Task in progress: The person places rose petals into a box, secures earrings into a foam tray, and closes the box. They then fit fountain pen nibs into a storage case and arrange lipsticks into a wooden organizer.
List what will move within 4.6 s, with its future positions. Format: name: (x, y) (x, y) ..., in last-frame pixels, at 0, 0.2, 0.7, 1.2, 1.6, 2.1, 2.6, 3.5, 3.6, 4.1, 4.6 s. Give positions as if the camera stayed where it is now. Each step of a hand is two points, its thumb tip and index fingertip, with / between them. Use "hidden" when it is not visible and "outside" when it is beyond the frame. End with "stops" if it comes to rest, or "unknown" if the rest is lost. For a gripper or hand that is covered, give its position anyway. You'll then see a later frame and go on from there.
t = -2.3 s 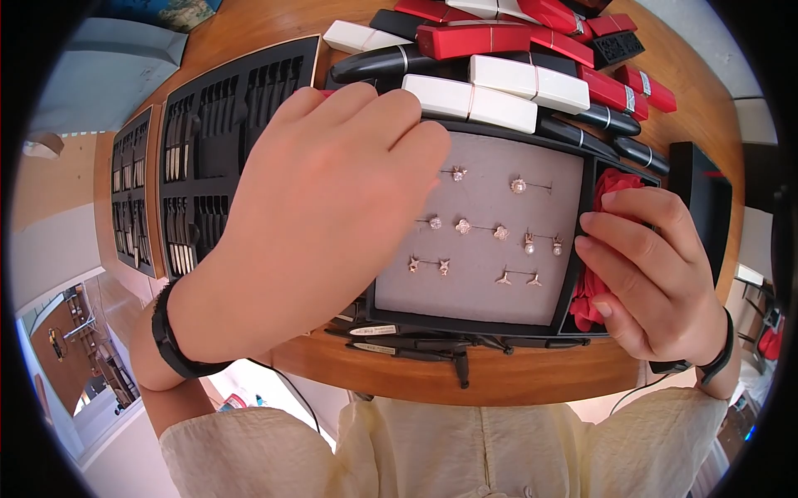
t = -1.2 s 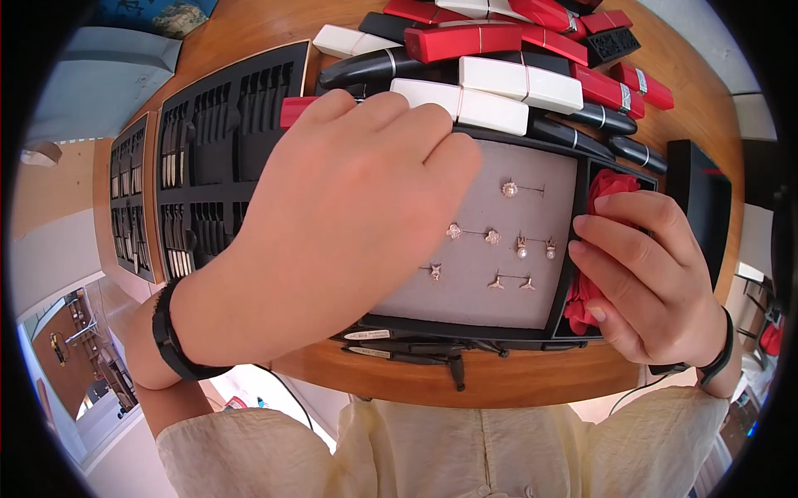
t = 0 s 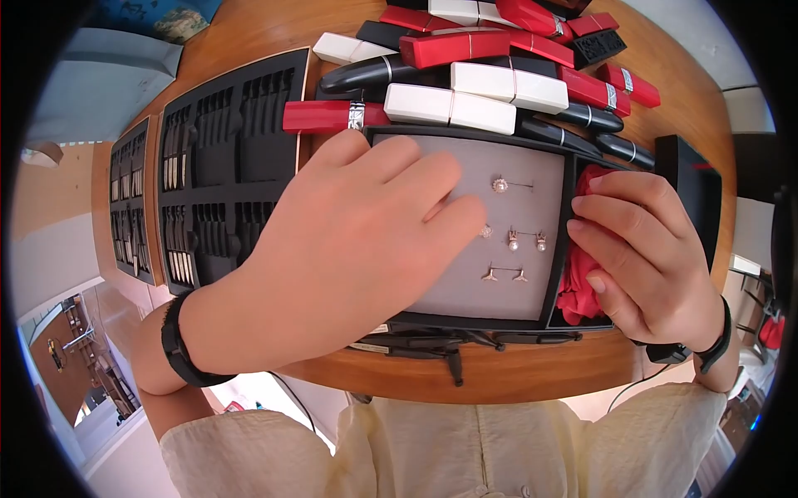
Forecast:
black box lid with red ribbon: (692, 187) (692, 187) (692, 187) (692, 187) (692, 187) (680, 248) (771, 228) hidden (713, 67) hidden (587, 251)
left hand: (419, 239)/(437, 222) (416, 238)/(437, 222) (439, 248)/(460, 226) (457, 248)/(475, 227) (368, 176)/(367, 157) (335, 159)/(322, 154) (334, 135)/(321, 151) (378, 52)/(504, 91) (297, 25)/(510, 66) unknown
right hand: (596, 276)/(592, 225) (597, 279)/(593, 229) (598, 277)/(593, 226) (636, 245)/(628, 201) (714, 162)/(710, 146) (706, 177)/(716, 174) unknown

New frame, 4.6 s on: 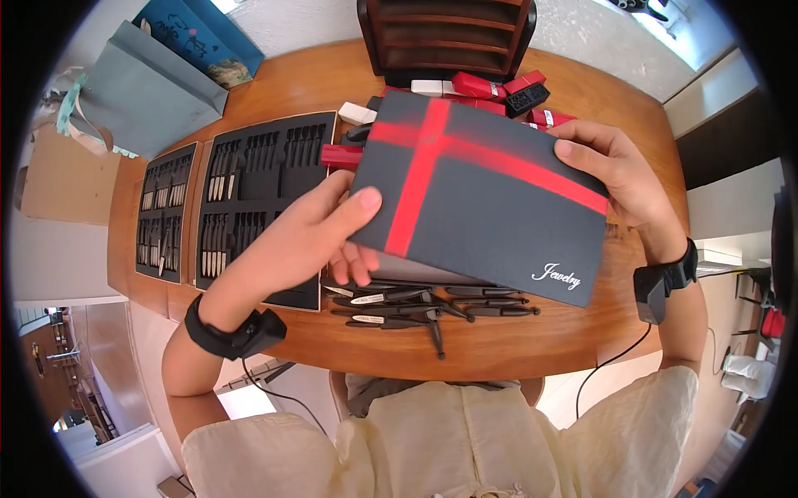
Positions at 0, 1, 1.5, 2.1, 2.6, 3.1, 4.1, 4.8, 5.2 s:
black box lid with red ribbon: (484, 193) (470, 217) (463, 223) (462, 222) (464, 226) (464, 229) (467, 229) (464, 230) (484, 229)
red lipstick with silver band: (342, 156) (342, 156) (342, 156) (342, 156) (342, 156) (342, 156) (342, 156) (345, 140) (347, 139)
left hand: (378, 189)/(378, 208) (389, 240)/(368, 200) (385, 199)/(375, 189) (393, 165)/(379, 152) (400, 152)/(372, 160) (395, 153)/(373, 171) (394, 153)/(374, 173) (392, 168)/(368, 170) (408, 189)/(387, 219)
right hand: (558, 143)/(540, 141) (529, 145)/(524, 157) (519, 149)/(517, 164) (509, 152)/(512, 166) (502, 153)/(524, 170) (495, 153)/(518, 166) (533, 157)/(536, 175) (531, 167)/(539, 172) (554, 175)/(556, 188)

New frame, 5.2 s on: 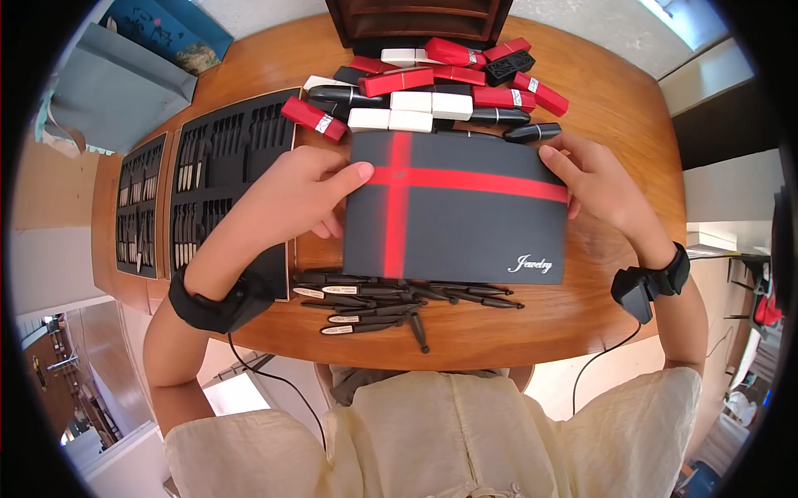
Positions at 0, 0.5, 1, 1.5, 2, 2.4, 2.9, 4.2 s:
black box lid with red ribbon: (455, 207) (538, 213) (601, 218) (622, 216) (610, 215) stops
jewelry box base with earrings and petals: hidden hidden (531, 218) (563, 216) stops
bunch of black pen nibs: (387, 303) (387, 303) (387, 303) (387, 303) (387, 303) (387, 303) (440, 295) (417, 253)
left hand: (372, 164)/(353, 199) (469, 175)/(445, 194) (564, 191)/(537, 196) (576, 181)/(548, 177) (546, 106)/(527, 110) (461, 169)/(446, 159) (393, 334)/(414, 242) (352, 239)/(364, 211)
right hand: (541, 146)/(544, 161) (606, 166)/(603, 180) (650, 175)/(643, 176) (647, 171)/(644, 176) (638, 165)/(637, 170) (606, 164)/(615, 128) (500, 264)/(509, 238) (474, 260)/(487, 230)

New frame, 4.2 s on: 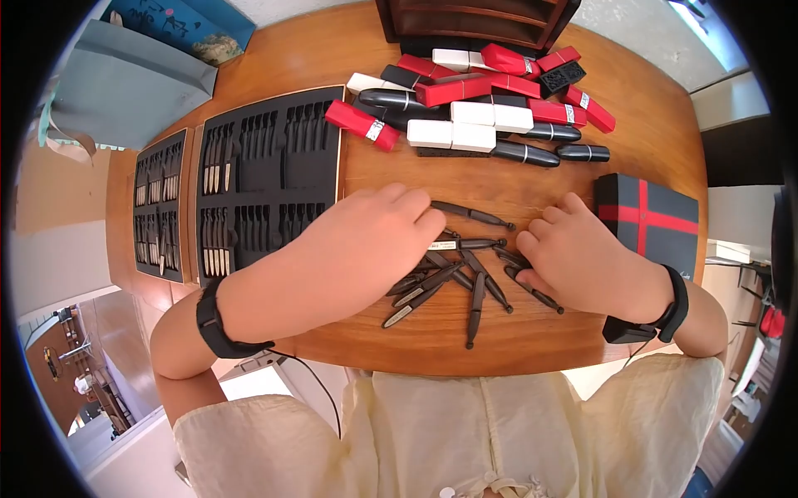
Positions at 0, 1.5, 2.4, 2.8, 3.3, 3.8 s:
red lipstick with silver band: (363, 126) (338, 122) hidden hidden hidden (347, 121)
black pen nib with silver tip: hidden (210, 128) (232, 143) (232, 145) (238, 153) (238, 153)
left hand: (410, 258)/(424, 230) (210, 173)/(206, 137) (229, 206)/(232, 174) (230, 210)/(232, 180) (251, 207)/(254, 189) (353, 272)/(361, 262)
right hand: (522, 277)/(535, 247) (295, 108)/(312, 88) (272, 153)/(242, 133) (272, 158)/(250, 134) (287, 144)/(281, 137) (439, 182)/(439, 155)

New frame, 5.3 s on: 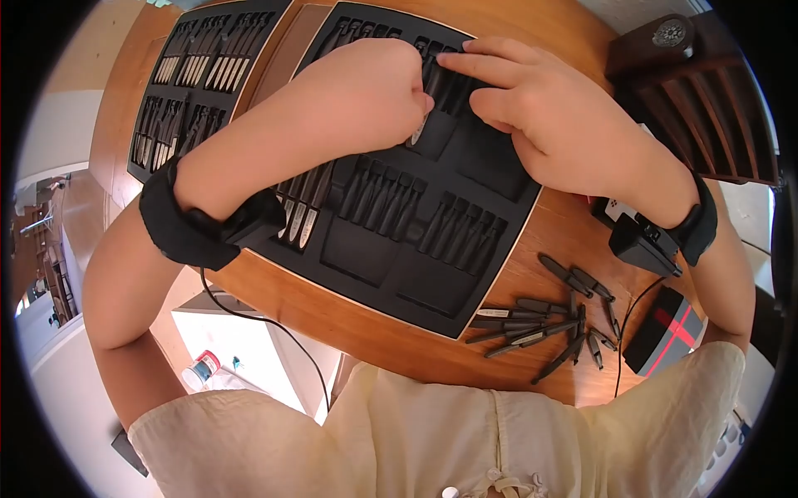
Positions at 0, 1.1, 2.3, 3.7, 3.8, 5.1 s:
left hand: (421, 103)/(398, 115) (399, 122)/(365, 119) (401, 76)/(375, 63) (378, 90)/(372, 65) (382, 93)/(373, 70) (488, 317)/(503, 306)
right hand: (522, 113)/(511, 115) (525, 121)/(509, 120) (596, 167)/(593, 157) (471, 96)/(430, 57) (471, 102)/(430, 61) (638, 219)/(632, 189)

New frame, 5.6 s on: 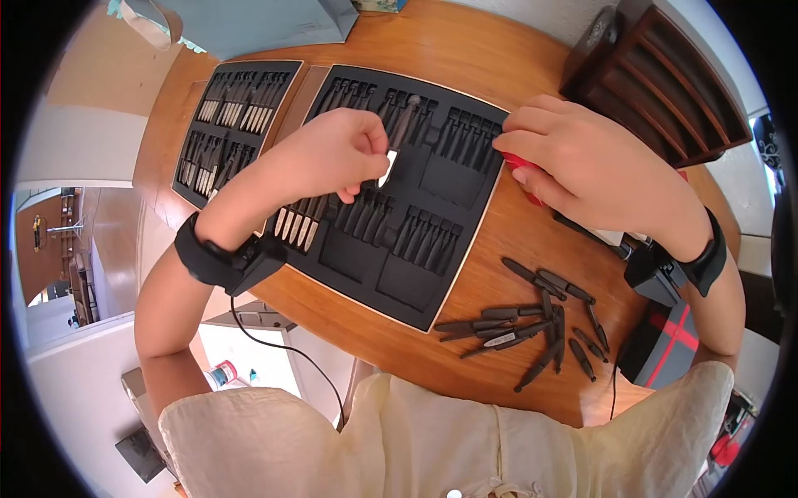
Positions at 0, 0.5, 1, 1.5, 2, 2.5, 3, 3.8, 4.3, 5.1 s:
black pen nib with silver tip: (399, 139) (411, 145) (413, 145) (415, 146) (418, 145) (418, 145) (418, 145) hidden hidden hidden
left hand: (384, 165)/(371, 164) (400, 161)/(393, 158) (400, 160)/(380, 159) (399, 171)/(376, 174) (476, 305)/(475, 296) (500, 330)/(513, 319) (518, 316)/(511, 304) (434, 148)/(425, 161) (433, 155)/(410, 160) (435, 160)/(417, 160)
right hand: (534, 174)/(517, 150) (463, 147)/(433, 121) (457, 150)/(433, 124) (461, 161)/(433, 123) (554, 184)/(530, 153) (599, 258)/(597, 235) (571, 204)/(569, 189) (497, 138)/(471, 112) (481, 156)/(447, 125) (498, 156)/(495, 144)

